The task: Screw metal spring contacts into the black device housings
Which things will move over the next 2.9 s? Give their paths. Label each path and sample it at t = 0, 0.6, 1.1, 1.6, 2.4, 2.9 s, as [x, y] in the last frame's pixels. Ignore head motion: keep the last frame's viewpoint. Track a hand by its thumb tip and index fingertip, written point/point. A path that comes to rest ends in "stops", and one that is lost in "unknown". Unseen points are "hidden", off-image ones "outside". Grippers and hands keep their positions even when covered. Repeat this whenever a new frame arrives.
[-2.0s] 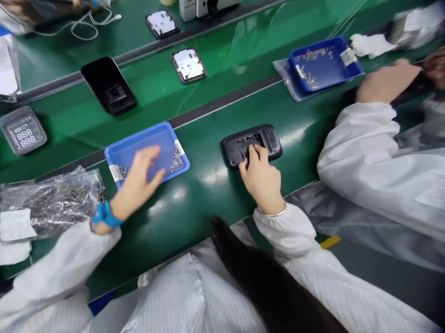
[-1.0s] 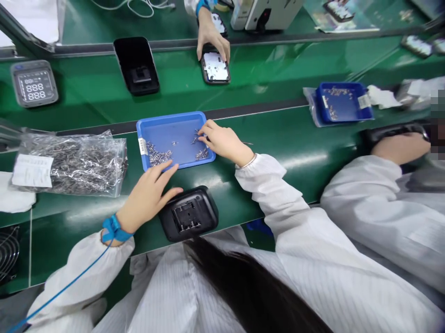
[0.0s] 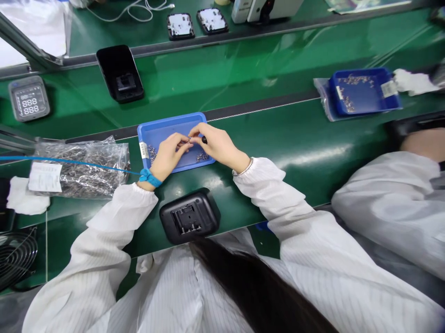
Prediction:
black-handled screwdriver: [205, 140] [203, 142] [197, 146] hidden hidden hidden
left hand: [191, 146]/[191, 143] [181, 142]/[183, 153] [177, 142]/[177, 157] [195, 192]/[185, 205] [191, 212]/[189, 213] [193, 207]/[191, 207]
right hand: [194, 139]/[189, 136] [184, 145]/[184, 142] [178, 149]/[173, 141] [205, 183]/[190, 183] [204, 230]/[195, 224] [200, 231]/[194, 225]

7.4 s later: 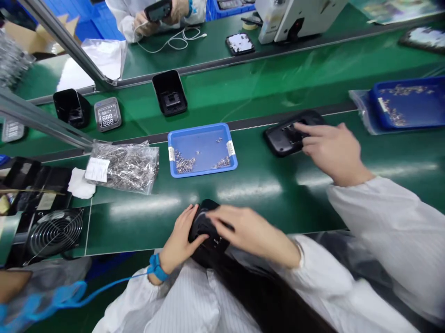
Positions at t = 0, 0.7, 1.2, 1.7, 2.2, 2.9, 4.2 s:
black device housing: [209, 233] [199, 221] [199, 209] [206, 202] [206, 202] [207, 201] [202, 204]
black-handled screwdriver: [227, 227] [211, 200] [231, 233] [227, 230] [223, 228] [225, 229] [212, 188]
left hand: [205, 235]/[198, 205] [195, 205]/[200, 199] [208, 230]/[206, 226] [210, 207]/[209, 207] [204, 196]/[203, 195] [204, 195]/[204, 194] [213, 199]/[216, 178]
right hand: [212, 211]/[203, 207] [200, 198]/[205, 196] [214, 222]/[207, 217] [216, 224]/[208, 215] [215, 221]/[208, 215] [216, 220]/[209, 215] [215, 160]/[199, 167]

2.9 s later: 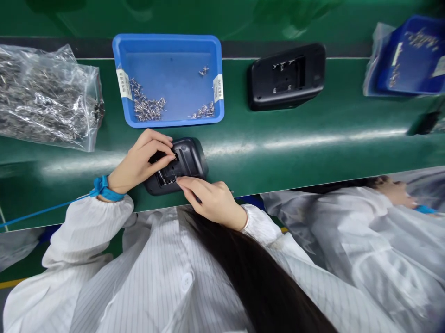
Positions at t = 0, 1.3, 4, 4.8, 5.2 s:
black device housing: [287, 77] [287, 77] [287, 77] [184, 201] [175, 180]
black-handled screwdriver: [197, 198] [183, 149] [247, 150] [217, 157] [209, 65]
left hand: [173, 158]/[172, 155] [184, 162]/[190, 134] [169, 60]/outside [185, 192]/[184, 165] [174, 166]/[172, 141]
right hand: [186, 188]/[178, 183] [191, 87]/[163, 112] [241, 134]/[233, 131] [199, 151]/[188, 144] [201, 67]/[199, 69]

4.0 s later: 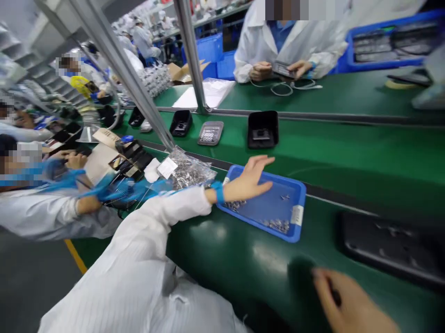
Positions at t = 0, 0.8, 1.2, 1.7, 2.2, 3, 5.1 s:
black device housing: [393, 248] [229, 287] [232, 260] [230, 270] [230, 270] [234, 255] [257, 268]
black-handled screwdriver: [335, 296] [284, 270] [300, 192] [280, 217] [285, 223] hidden hidden
left hand: [267, 183]/[273, 159] [235, 280]/[246, 253] [237, 247]/[245, 226] [260, 205]/[263, 201] [257, 206]/[252, 212] [239, 278]/[236, 275] [251, 260]/[266, 241]
right hand: [326, 269]/[317, 258] [267, 252]/[259, 239] [292, 190]/[290, 189] [266, 205]/[261, 202] [270, 211]/[265, 200] [246, 279]/[241, 271] unknown

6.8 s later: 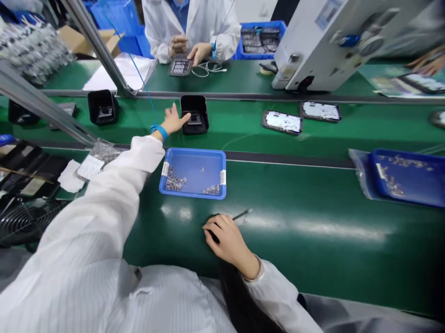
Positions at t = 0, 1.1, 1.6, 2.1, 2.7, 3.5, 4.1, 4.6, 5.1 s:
black-handled screwdriver: [224, 228] [241, 230] stops
clear plastic bag of metal springs: [97, 159] [112, 180] [109, 180] [121, 178] [117, 171] stops
clump of metal spring contacts: hidden hidden hidden hidden hidden [152, 176] [145, 198] [141, 198] [141, 206]
left hand: [194, 114]/[184, 111] [134, 203]/[114, 190] [130, 203]/[109, 195] [148, 203]/[123, 181] [144, 196]/[118, 175] [147, 198]/[119, 175] [147, 205]/[140, 189] [139, 204]/[134, 190] [131, 205]/[132, 191]
right hand: [207, 230]/[203, 230] [123, 178]/[129, 180] [132, 197]/[133, 192] unknown

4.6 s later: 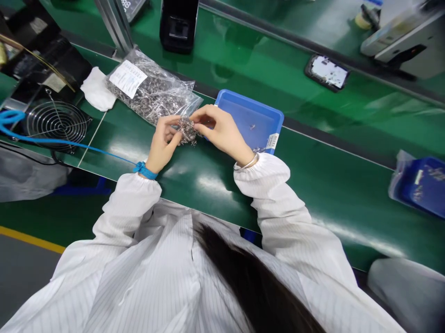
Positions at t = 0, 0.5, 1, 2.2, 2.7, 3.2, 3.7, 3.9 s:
clump of metal spring contacts: [186, 130] [186, 139] [185, 139] [188, 144] [200, 140] [198, 138] [203, 146] [203, 146]
left hand: [186, 135]/[180, 119] [178, 134]/[178, 118] [182, 136]/[181, 127] [174, 145]/[173, 139] [196, 133]/[197, 123] [206, 136]/[201, 132] [228, 119]/[231, 106] [223, 120]/[219, 97]
right hand: [194, 127]/[190, 121] [204, 110]/[207, 107] [206, 132]/[199, 125] [247, 116]/[244, 126] [250, 113]/[249, 111] [274, 97]/[270, 101] [268, 111]/[269, 104] [267, 112]/[265, 105]

